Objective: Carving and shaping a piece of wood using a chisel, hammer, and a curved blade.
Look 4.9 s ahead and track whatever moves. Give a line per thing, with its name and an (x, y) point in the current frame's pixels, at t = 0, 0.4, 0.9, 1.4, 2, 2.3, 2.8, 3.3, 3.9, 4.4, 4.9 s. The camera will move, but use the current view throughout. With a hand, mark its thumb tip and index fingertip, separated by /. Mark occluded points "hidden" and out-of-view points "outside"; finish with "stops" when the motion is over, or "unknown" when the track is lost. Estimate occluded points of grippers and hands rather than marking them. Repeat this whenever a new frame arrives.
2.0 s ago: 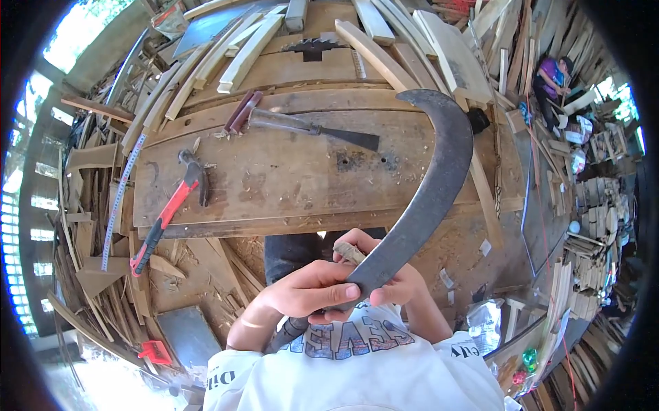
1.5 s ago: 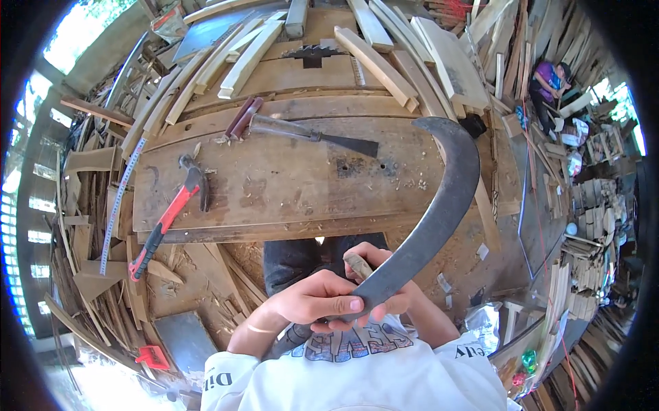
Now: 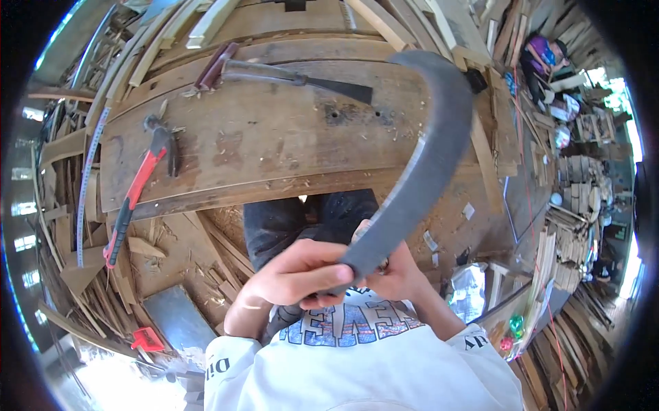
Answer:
curved billhook knife with dark handle: (391, 226) (415, 244) (412, 239) (391, 225) (373, 208) (356, 200) (354, 205) (307, 193) (351, 207) (173, 214) (367, 204)
notched wooden stick: (379, 262) (357, 251) (349, 242) (337, 234) (319, 226) (314, 224) (317, 223) (345, 220) (321, 212) (404, 204) (342, 206)
left hand: (348, 266)/(357, 283) (365, 283)/(360, 309) (358, 281)/(352, 303) (349, 272)/(345, 294) (338, 257)/(338, 282) (328, 253)/(329, 280) (329, 255)/(334, 276) (291, 238)/(299, 264) (325, 242)/(334, 269) (177, 225)/(197, 241) (344, 244)/(343, 268)
right hand: (349, 272)/(352, 253) (371, 311)/(347, 252) (357, 309)/(336, 222) (350, 296)/(331, 213) (340, 286)/(299, 212) (339, 280)/(312, 246) (334, 280)/(318, 223) (327, 248)/(331, 215) (338, 268)/(306, 218) (383, 218)/(398, 215) (354, 252)/(347, 216)

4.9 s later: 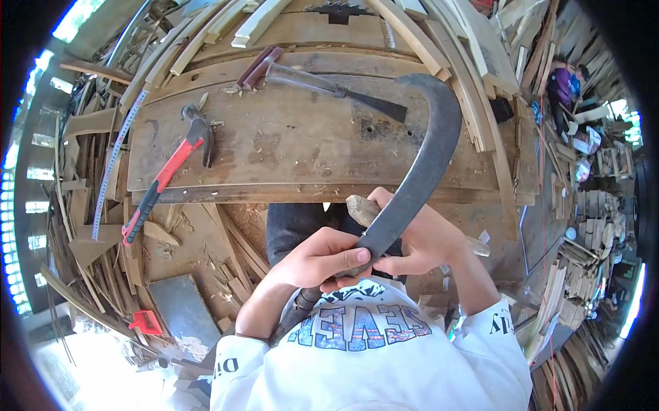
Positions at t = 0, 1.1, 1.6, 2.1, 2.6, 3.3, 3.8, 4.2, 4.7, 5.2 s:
curved billhook knife with dark handle: (394, 216) (264, 199) (413, 233) (291, 194) (430, 233) (437, 254) (432, 240) (433, 243) (435, 261) (227, 181)
notched wooden stick: (371, 216) (418, 235) (381, 230) (456, 258) (386, 238) (378, 247) (380, 243) (380, 243) (387, 259) (498, 292)
left hand: (368, 251)/(364, 275) (257, 234)/(270, 258) (376, 266)/(371, 289) (293, 253)/(293, 268) (383, 269)/(377, 289) (379, 292)/(367, 308) (383, 280)/(370, 292) (380, 284)/(369, 296) (376, 298)/(358, 313) (227, 223)/(233, 222)
right hand: (376, 260)/(373, 226) (405, 246)/(420, 231) (382, 280)/(383, 240) (413, 269)/(430, 254) (388, 294)/(379, 253) (379, 318)/(371, 254) (370, 301)/(363, 256) (367, 310)/(365, 255) (359, 325)/(387, 279) (465, 288)/(476, 287)

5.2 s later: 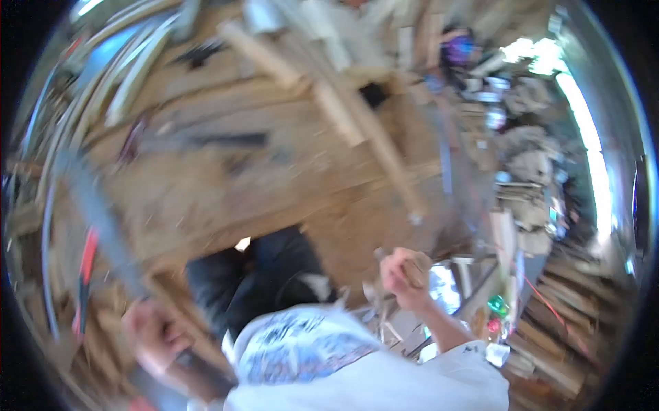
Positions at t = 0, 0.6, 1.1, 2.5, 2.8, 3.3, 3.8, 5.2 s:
curved billhook knife with dark handle: (126, 269) (141, 172) (164, 163) (149, 199) stops
notched wooden stick: (414, 273) (322, 297) (306, 285) (275, 262) (285, 259) (317, 240) (313, 241) (342, 297)
left hand: (143, 305)/(148, 302) (146, 220)/(141, 215) (169, 181)/(141, 165) (384, 317)/(389, 308) (369, 313)/(370, 305) (275, 270)/(274, 260) (262, 286)/(264, 270) (249, 303)/(249, 291)
right hand: (372, 285)/(390, 277) (297, 305)/(305, 301) (285, 295)/(291, 287) (235, 271)/(237, 254) (249, 270)/(252, 252) (298, 238)/(304, 229) (301, 242)/(306, 235) (326, 312)/(313, 294)

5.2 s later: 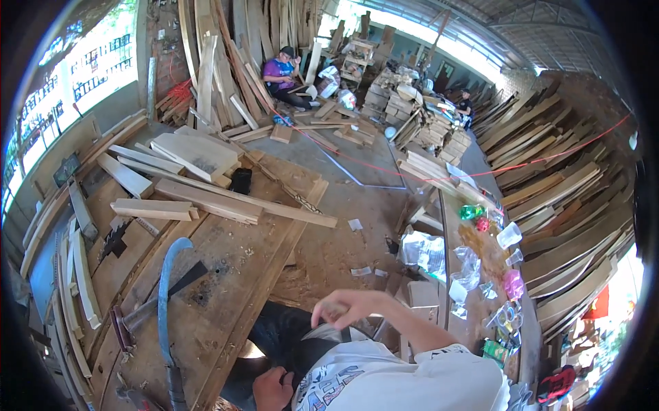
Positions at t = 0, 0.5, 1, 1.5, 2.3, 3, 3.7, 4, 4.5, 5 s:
notched wooden stick: (338, 312) (314, 336) (317, 330) (308, 309) (264, 365) (266, 363) (253, 265) (250, 264) (239, 288) (243, 292)
left hand: (292, 375)/(284, 367) (288, 349)/(291, 353) (282, 363)/(278, 358) (331, 333)/(270, 296) (262, 391)/(226, 396) outside (225, 332)/(203, 310) (217, 327)/(196, 321) (205, 343)/(215, 346) (208, 369)/(162, 371)
right hand: (338, 331)/(319, 327) (299, 358)/(297, 347) (311, 347)/(314, 337) (312, 331)/(270, 250) (267, 384)/(246, 376) (280, 379)/(262, 363) (276, 263)/(254, 249) (272, 264)/(251, 248) (258, 297)/(239, 268) (255, 302)/(239, 278)

